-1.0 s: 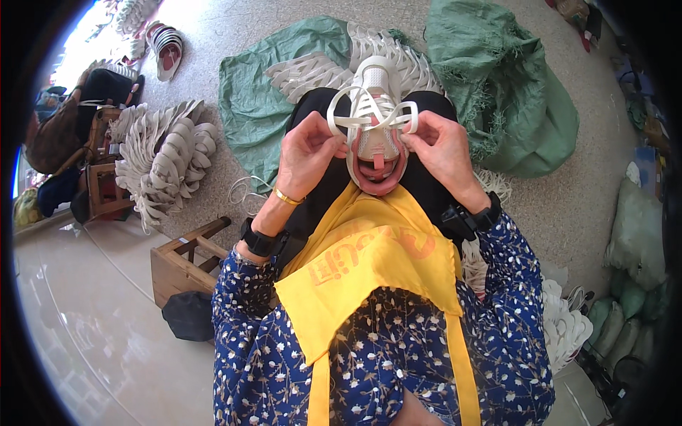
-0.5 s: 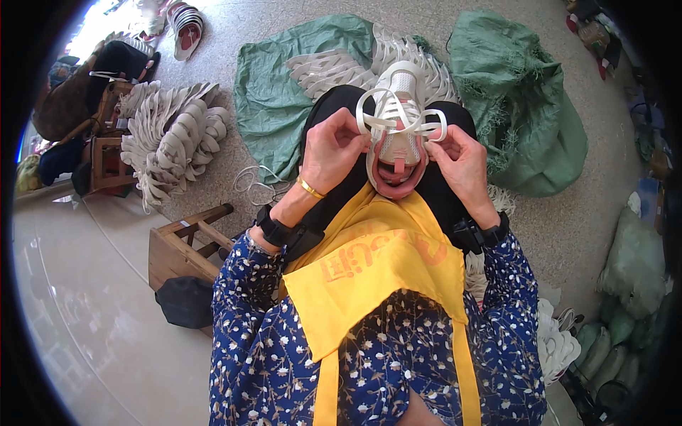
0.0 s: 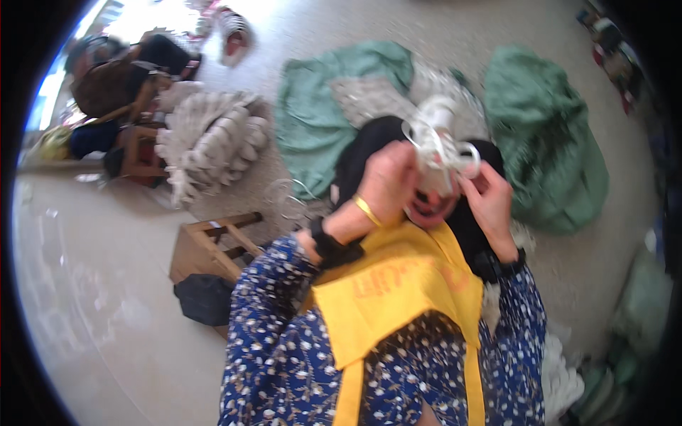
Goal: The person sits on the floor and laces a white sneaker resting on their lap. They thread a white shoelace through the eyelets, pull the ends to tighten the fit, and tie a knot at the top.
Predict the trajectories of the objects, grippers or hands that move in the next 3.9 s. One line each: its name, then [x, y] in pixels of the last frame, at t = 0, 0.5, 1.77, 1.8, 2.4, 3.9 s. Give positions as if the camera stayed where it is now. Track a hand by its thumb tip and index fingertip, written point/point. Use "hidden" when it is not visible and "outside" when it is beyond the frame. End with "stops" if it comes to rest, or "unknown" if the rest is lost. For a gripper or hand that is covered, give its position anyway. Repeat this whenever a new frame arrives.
white shoelace: [439, 149] [434, 149] [436, 143] [436, 144] [427, 141] [433, 149]
right hand: [463, 177]/[467, 174] [464, 174]/[464, 176] [460, 178]/[459, 171] [460, 178]/[458, 172] [449, 176]/[449, 171] [462, 175]/[460, 176]

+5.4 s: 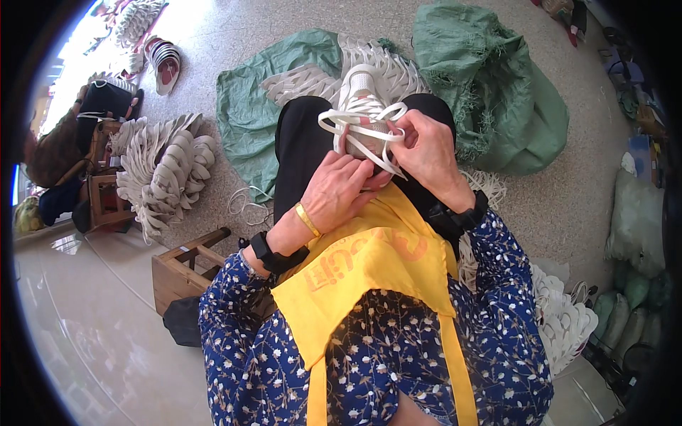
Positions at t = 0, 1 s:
white shoelace: [362, 117] [326, 98]
left hand: [371, 192]/[369, 176] [332, 181]/[328, 157]

